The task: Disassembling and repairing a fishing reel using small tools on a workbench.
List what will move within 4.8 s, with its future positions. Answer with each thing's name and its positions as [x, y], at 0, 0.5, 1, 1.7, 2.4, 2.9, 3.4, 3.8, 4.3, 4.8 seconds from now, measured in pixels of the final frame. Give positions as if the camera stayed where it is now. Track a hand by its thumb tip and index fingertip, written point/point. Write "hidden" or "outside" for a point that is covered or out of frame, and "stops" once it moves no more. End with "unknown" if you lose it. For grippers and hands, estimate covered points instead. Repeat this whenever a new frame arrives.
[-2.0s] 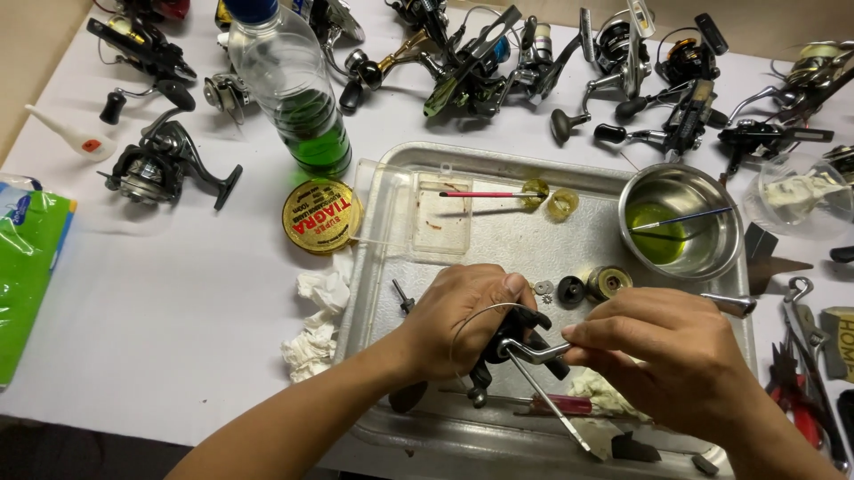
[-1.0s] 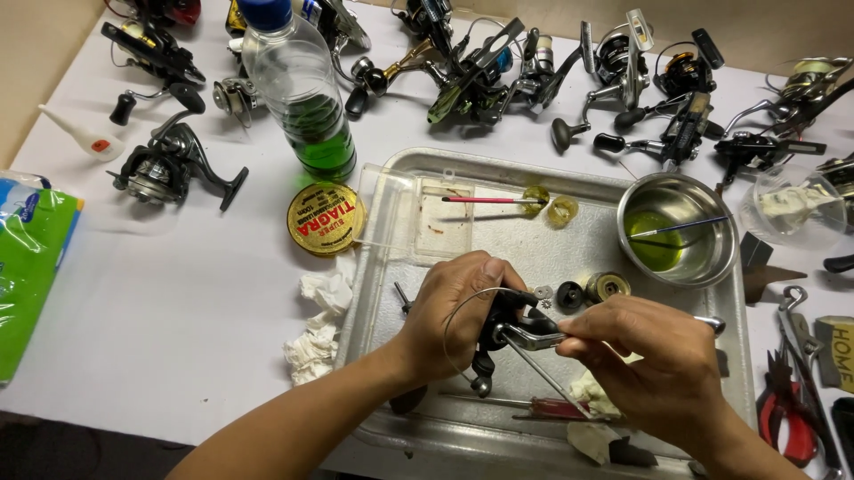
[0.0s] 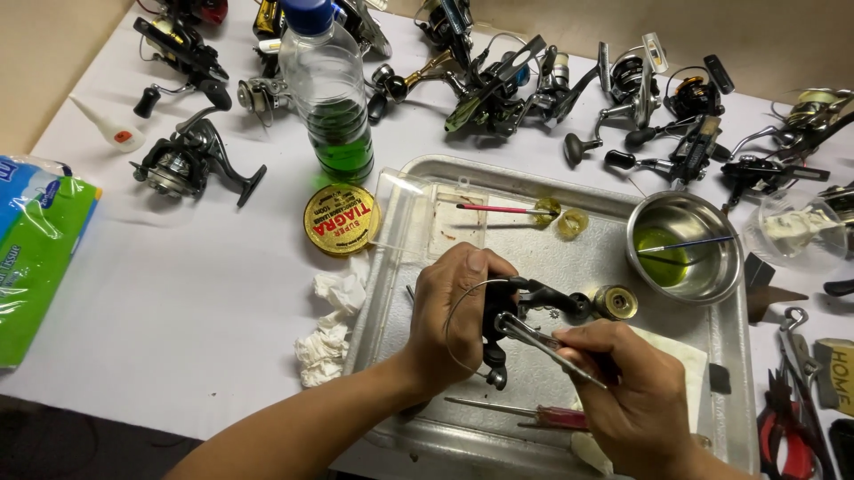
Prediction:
black spinning reel with bare shaft: [498, 315] [495, 315] [526, 317] [545, 309] [545, 310] [547, 314] [549, 317] [562, 302] [548, 294] [559, 312]
silver offset ring wrench: [574, 359] [538, 397] [606, 366] [642, 337] [657, 338] [665, 349] [671, 351] [722, 310] [651, 309] [633, 316]
left hand: [483, 263]/[514, 290] [473, 258]/[509, 287] [516, 277]/[516, 298] [541, 306]/[536, 294] [537, 303]/[538, 292] [537, 303]/[544, 296] [544, 311]/[545, 296] [557, 326]/[540, 296] [556, 322]/[545, 282] [571, 350]/[538, 306]
right hand: [562, 358]/[563, 342] [540, 385]/[540, 387] [611, 372]/[604, 369] [654, 347]/[644, 348] [669, 350]/[664, 353] [677, 360]/[675, 364] [682, 360]/[672, 360] [731, 294]/[712, 301] [614, 316]/[606, 279] [592, 326]/[585, 294]

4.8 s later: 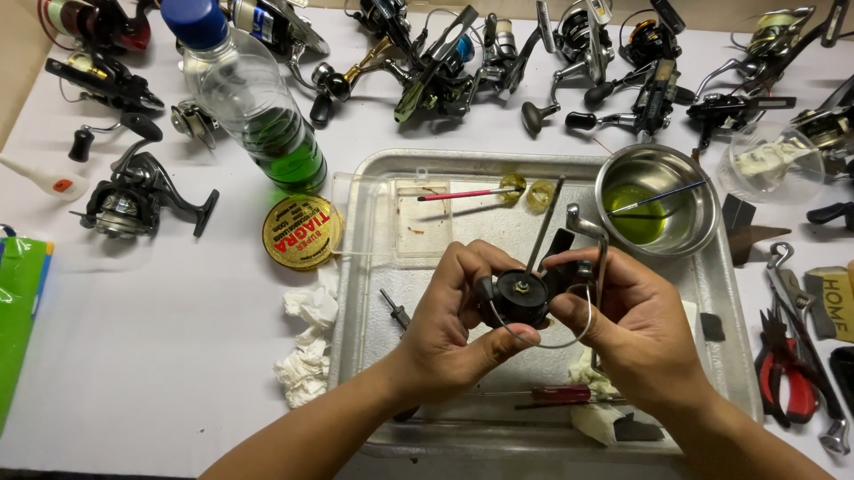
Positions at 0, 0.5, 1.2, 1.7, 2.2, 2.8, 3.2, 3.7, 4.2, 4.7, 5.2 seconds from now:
black spinning reel with bare shaft: [519, 293] [528, 301] [527, 303] [527, 302] [527, 303] [520, 293] [521, 282] [514, 282] [511, 273] [509, 271] [503, 268]
silver offset ring wrench: [598, 284] [605, 293] [607, 294] [609, 289] [608, 289] [607, 286] [606, 285] [603, 286] [671, 262] [707, 260] [651, 261]
left hand: [530, 333]/[492, 292] [540, 344]/[500, 298] [543, 350]/[503, 302] [545, 349]/[505, 304] [545, 350]/[507, 306] [531, 327]/[497, 286] [525, 314]/[494, 269] [518, 313]/[490, 271] [500, 291]/[479, 255] [496, 282]/[481, 250] [491, 274]/[477, 242]
right hand: [557, 302]/[549, 269] [560, 304]/[550, 271] [559, 307]/[550, 270] [557, 305]/[556, 272] [557, 303]/[553, 268] [551, 310]/[558, 282] [552, 307]/[554, 279] [550, 308]/[551, 277] [693, 252]/[632, 209] [693, 263]/[683, 248] [648, 249]/[620, 233]

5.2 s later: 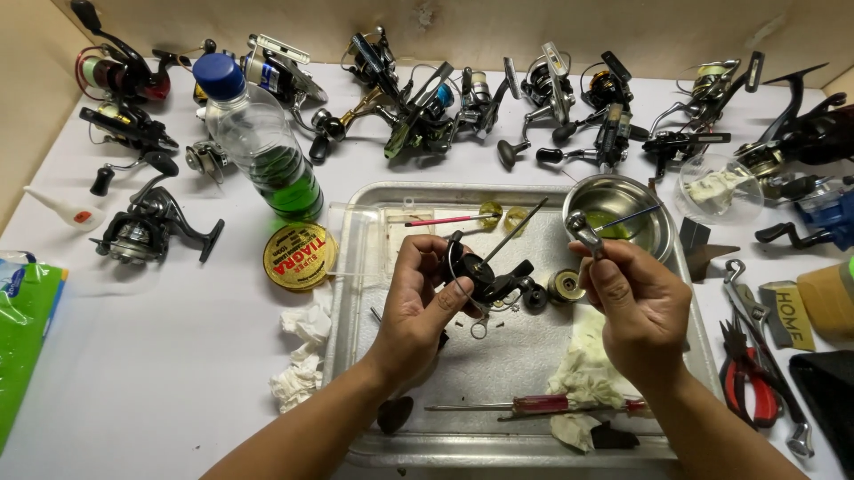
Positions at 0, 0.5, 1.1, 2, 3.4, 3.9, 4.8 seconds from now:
black spinning reel with bare shaft: [478, 277] [475, 276] [479, 279] [480, 280] [467, 310] [475, 352] [471, 361]
silver offset ring wrench: [604, 269] [647, 260] [619, 265] [615, 264] [574, 338] [574, 319] [567, 322]
left hand: [466, 282]/[455, 256] [465, 284]/[451, 259] [467, 284]/[458, 259] [467, 283]/[461, 253] [465, 288]/[474, 281] [503, 312]/[491, 337] [508, 321]/[464, 350]
right hand: [601, 258]/[578, 246] [646, 262]/[620, 239] [621, 262]/[594, 250] [621, 257]/[589, 248] [533, 335]/[521, 325] [523, 360]/[539, 351] [518, 375]/[563, 357]

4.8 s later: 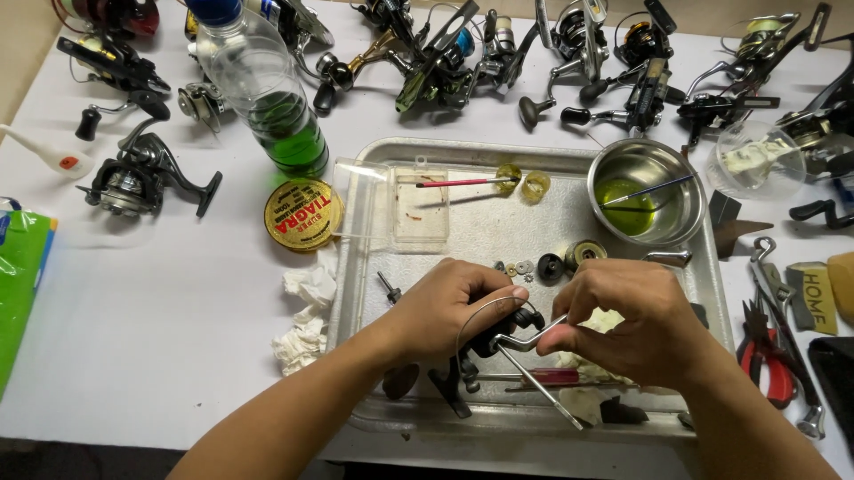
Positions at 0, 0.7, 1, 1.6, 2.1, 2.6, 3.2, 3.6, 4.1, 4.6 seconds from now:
black spinning reel with bare shaft: [486, 333] [481, 311] [471, 286] [470, 282] [484, 317] [483, 316] [468, 281] [466, 278] [487, 320] [483, 330]
silver offset ring wrench: [594, 297] [586, 292] [549, 304] [548, 308] [578, 317] [579, 309] [540, 315] [557, 300] [582, 316] [583, 306]
left hand: [528, 293]/[478, 322] [498, 258]/[502, 298] [462, 237]/[485, 258] [454, 229]/[482, 254] [500, 258]/[486, 306] [503, 264]/[507, 303] [445, 235]/[472, 253] [443, 228]/[472, 253] [502, 261]/[505, 305] [516, 281]/[479, 314]
right hand: [537, 350]/[587, 334] [538, 322]/[574, 309] [525, 305]/[543, 295] [537, 309]/[537, 316] [546, 326]/[548, 317] [540, 321]/[547, 312] [523, 304]/[541, 321] [547, 297]/[553, 310] [545, 324]/[546, 326] [539, 328]/[545, 326]

